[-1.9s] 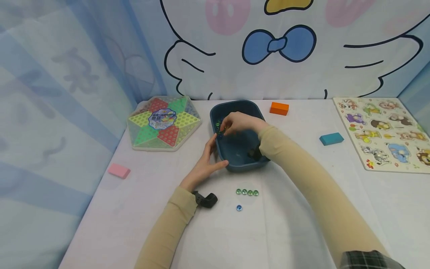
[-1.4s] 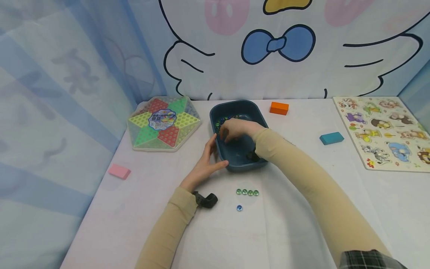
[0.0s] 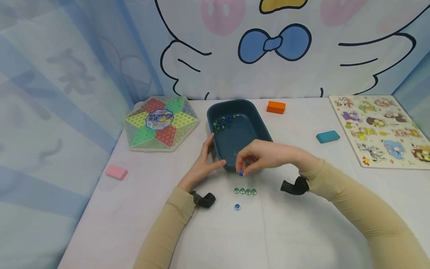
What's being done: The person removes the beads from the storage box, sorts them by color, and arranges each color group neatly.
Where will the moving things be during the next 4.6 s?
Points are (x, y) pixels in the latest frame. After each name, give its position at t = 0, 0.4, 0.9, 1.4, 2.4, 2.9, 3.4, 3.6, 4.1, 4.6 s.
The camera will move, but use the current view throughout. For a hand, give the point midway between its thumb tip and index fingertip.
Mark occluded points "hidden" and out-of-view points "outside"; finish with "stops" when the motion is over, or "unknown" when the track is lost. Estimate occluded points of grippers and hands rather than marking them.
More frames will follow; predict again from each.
blue glass bead: (241, 173) (246, 202) (244, 206) stops
right hand: (242, 174) (246, 202) (244, 207) (244, 206) (239, 171) (226, 120) (221, 128) (221, 130) (220, 137) (222, 140)

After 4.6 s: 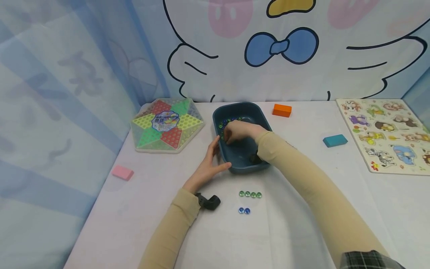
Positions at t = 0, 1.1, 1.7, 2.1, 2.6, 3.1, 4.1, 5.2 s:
green glass bead: hidden (227, 135) (260, 154) (268, 184) (266, 192) stops
right hand: (227, 142) (230, 136) (261, 155) (268, 185) (268, 192) (266, 194) (266, 194) (264, 188)

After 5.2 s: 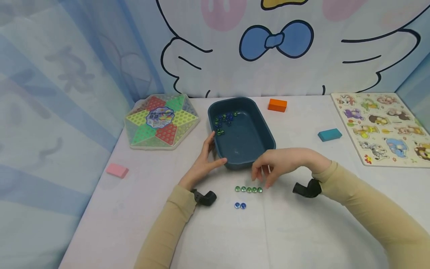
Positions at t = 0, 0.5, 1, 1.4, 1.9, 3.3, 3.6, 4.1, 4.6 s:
green glass bead: hidden hidden hidden hidden hidden (235, 127) (253, 142) (269, 177) (268, 190)
right hand: (260, 183) (233, 134) (223, 123) (225, 131) (224, 133) (237, 130) (256, 143) (270, 178) (269, 190)

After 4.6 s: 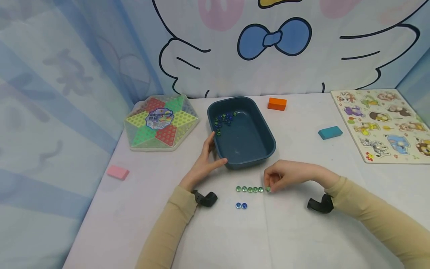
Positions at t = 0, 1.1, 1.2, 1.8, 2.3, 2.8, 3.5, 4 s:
right hand: (270, 189) (268, 188) (269, 186) (241, 157) (226, 126) (221, 129) (223, 137) (223, 140)

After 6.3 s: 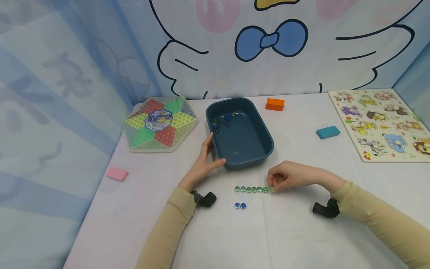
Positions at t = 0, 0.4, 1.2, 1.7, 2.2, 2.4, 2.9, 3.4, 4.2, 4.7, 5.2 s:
green glass bead: hidden hidden hidden hidden hidden hidden hidden hidden (222, 131) (235, 130) (260, 149)
right hand: (272, 189) (272, 189) (274, 182) (248, 151) (227, 125) (222, 123) (220, 128) (219, 133) (225, 131) (236, 130) (262, 150)

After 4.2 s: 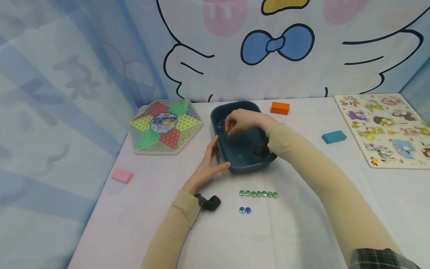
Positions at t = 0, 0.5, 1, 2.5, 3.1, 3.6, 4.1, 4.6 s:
green glass bead: (226, 134) (240, 133) (266, 153) (282, 194) stops
right hand: (229, 134) (242, 133) (267, 153) (283, 193) (281, 193) (276, 183) (248, 148) (232, 122)

